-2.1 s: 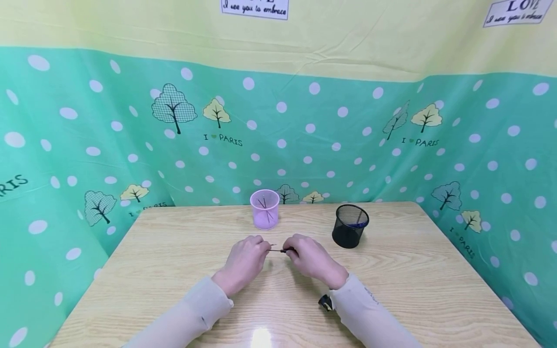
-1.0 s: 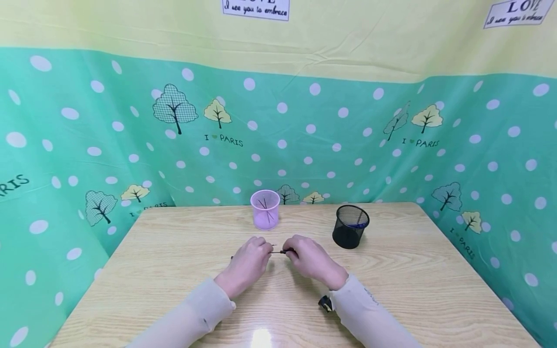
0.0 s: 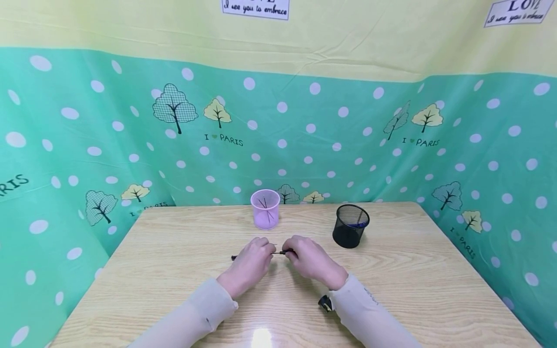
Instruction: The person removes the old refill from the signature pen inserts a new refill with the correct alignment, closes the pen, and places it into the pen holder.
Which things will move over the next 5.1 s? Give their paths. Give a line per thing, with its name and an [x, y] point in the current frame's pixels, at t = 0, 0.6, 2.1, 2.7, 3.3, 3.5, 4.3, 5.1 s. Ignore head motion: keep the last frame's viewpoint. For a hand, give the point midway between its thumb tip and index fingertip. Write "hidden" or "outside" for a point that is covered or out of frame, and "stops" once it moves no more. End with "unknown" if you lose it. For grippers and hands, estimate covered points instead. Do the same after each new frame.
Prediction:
blue pen barrel: [233, 258] [233, 258] [258, 255] [260, 256] [259, 256] [258, 255] stops
left hand: [269, 257] [268, 255] [250, 257] stops

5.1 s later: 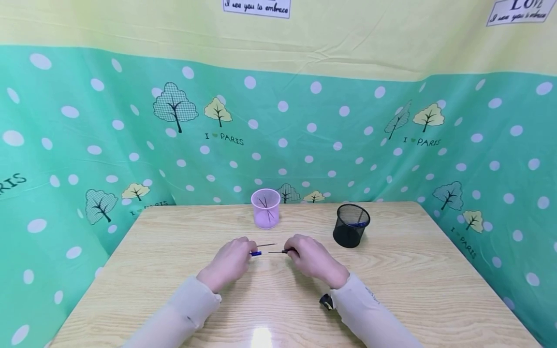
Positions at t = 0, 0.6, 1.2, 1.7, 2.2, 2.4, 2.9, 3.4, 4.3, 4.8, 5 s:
blue pen barrel: [255, 253] [257, 254] [259, 254] [264, 255] [267, 255] stops
left hand: [247, 257] [248, 257] [251, 258] [256, 258] [259, 257] [261, 258] stops

